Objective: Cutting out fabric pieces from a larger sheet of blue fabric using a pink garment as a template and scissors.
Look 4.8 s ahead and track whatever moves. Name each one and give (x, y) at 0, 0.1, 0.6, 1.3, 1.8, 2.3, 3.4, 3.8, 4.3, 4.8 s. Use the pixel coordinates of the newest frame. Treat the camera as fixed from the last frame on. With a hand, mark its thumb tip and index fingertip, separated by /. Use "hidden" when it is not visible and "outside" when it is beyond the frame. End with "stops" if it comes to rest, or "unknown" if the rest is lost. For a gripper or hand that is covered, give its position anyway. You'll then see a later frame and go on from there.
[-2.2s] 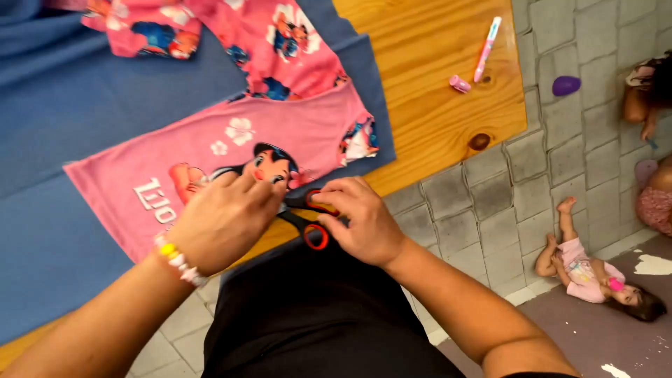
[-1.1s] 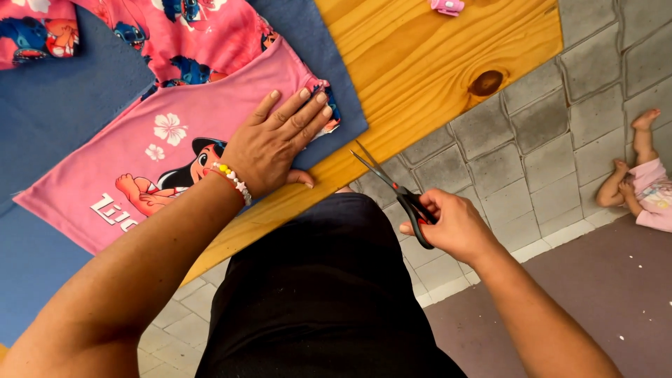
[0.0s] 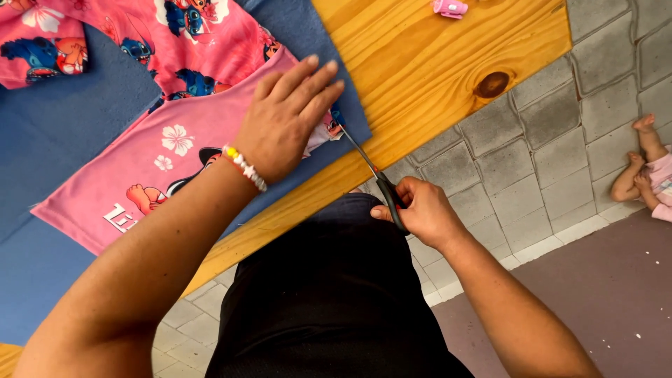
black and red scissors: (377, 174) (377, 174) (378, 175) (378, 173) (389, 172) (392, 187) (377, 174) stops
pink cartoon-print shirt: (189, 131) (189, 131) (191, 128) (190, 129) (201, 128) (215, 123) (198, 128) (195, 129) stops
left hand: (313, 113)/(342, 85) (323, 98)/(349, 76) (325, 94)/(322, 105) (338, 143)/(340, 135) (375, 126)/(366, 130) (358, 127)/(344, 134) (332, 151)/(327, 132) (334, 137)/(325, 130) stops
right hand: (371, 213)/(398, 208) (372, 214)/(397, 208) (372, 215)/(397, 208) (370, 214)/(397, 204) (403, 209)/(422, 190) (397, 224)/(422, 204) (373, 214)/(397, 203) (371, 213)/(398, 206) (371, 214)/(396, 211) (365, 212)/(394, 212)

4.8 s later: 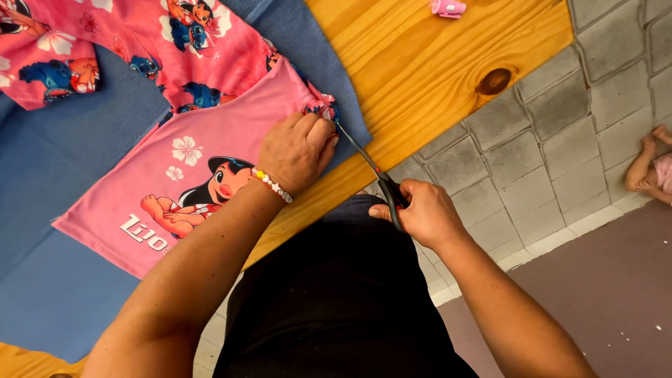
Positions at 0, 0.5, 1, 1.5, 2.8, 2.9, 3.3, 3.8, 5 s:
black and red scissors: (380, 174) (380, 174) (373, 170) (370, 170) (365, 169) (365, 169) (367, 163) (368, 161) (354, 155)
left hand: (335, 138)/(328, 133) (331, 141)/(326, 136) (329, 142)/(323, 138) (328, 143)/(325, 138) (318, 110)/(317, 115) (314, 112)/(316, 116) (306, 124)/(317, 118) (304, 126)/(318, 119) (304, 129)/(318, 117)
right hand: (370, 213)/(400, 211) (370, 209)/(400, 215) (361, 207)/(392, 213) (356, 208)/(384, 214) (349, 205)/(374, 213) (351, 204)/(378, 211) (350, 202)/(384, 205) (351, 196)/(385, 205) (335, 193)/(372, 204)

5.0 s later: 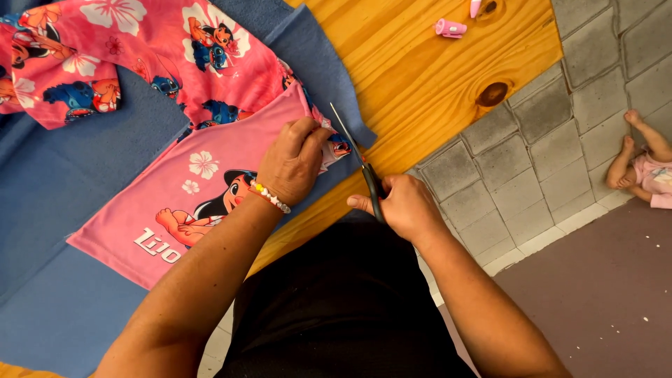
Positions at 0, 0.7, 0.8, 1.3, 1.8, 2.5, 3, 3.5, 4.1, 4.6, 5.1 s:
black and red scissors: (364, 165) (361, 160) (360, 158) (358, 157) (359, 156) (378, 139) (372, 140) (372, 140) (367, 134) (360, 129) (357, 130)
right hand: (348, 201)/(383, 211) (343, 196)/(378, 207) (343, 192)/(378, 206) (339, 191)/(375, 206) (340, 186)/(373, 204) (371, 182)/(412, 177) (367, 180)/(409, 179) (368, 179)/(409, 180) (364, 173)/(405, 177) (358, 172)/(400, 172) (351, 169)/(393, 170)

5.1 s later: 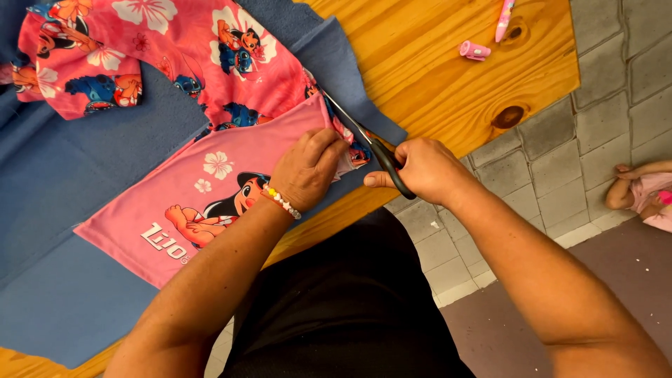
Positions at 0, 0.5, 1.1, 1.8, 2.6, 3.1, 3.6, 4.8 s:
black and red scissors: (373, 142) (371, 138) (369, 134) (363, 129) (352, 117) (349, 114) (345, 110) (339, 101)
left hand: (336, 151)/(346, 143) (333, 150)/(348, 136) (303, 111)/(307, 109) (299, 126)/(309, 111) (301, 128)/(315, 112) (303, 128)/(316, 112) (304, 127)/(317, 110) (311, 137)/(325, 119)
right hand: (363, 180)/(404, 184) (367, 176)/(404, 183) (366, 176)/(408, 178) (359, 173)/(402, 171) (356, 158)/(389, 165) (354, 153)/(385, 158) (340, 156)/(383, 158) (341, 148)/(379, 149)

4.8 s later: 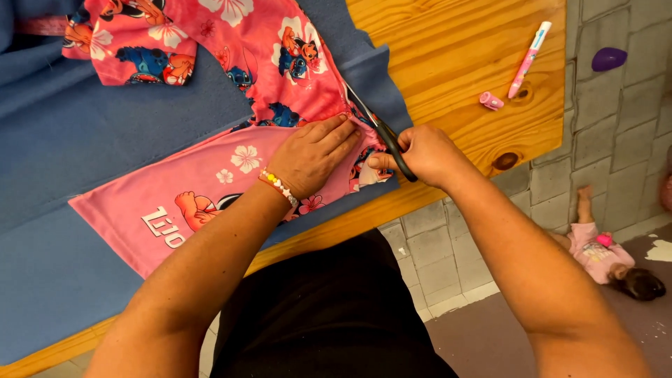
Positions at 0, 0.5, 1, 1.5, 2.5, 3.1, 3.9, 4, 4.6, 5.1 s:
black and red scissors: (375, 120) (375, 121) (370, 113) (366, 109) (361, 102) (358, 99) (392, 128) (411, 146) (453, 129) (427, 86)
right hand: (369, 162)/(403, 169) (369, 157)/(397, 166) (366, 148)/(392, 159) (359, 146)/(392, 158) (358, 141)/(386, 151) (347, 138)/(385, 149) (379, 167)/(409, 177) (400, 184)/(427, 195) (468, 165)/(499, 150) (464, 126)/(493, 97)

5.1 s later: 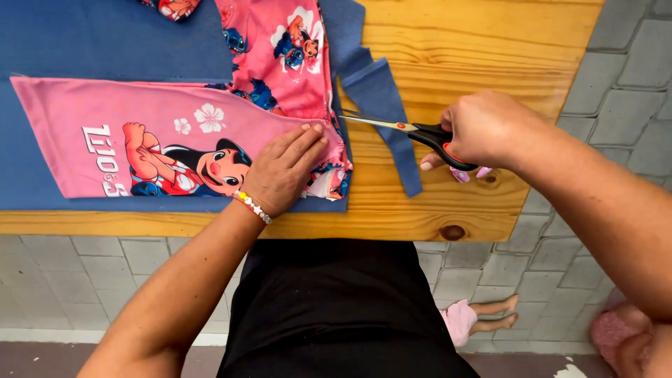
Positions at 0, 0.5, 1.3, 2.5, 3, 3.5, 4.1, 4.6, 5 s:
black and red scissors: (407, 128) (406, 122) (401, 113) (396, 111) (397, 114) (399, 115) stops
pink cartoon-print shirt: (218, 113) (218, 113) (218, 113) (218, 113) (214, 113) (210, 127) (205, 141) (203, 145) (194, 140)
left hand: (313, 158)/(328, 139) (307, 158)/(327, 141) (308, 162)/(327, 143) (305, 163)/(327, 144) outside unknown
right hand: (423, 180)/(459, 166) (425, 163)/(464, 140) (423, 153)/(466, 120) (419, 149)/(460, 116) (422, 146)/(460, 121) (420, 147)/(459, 125) (416, 154)/(457, 135) stops

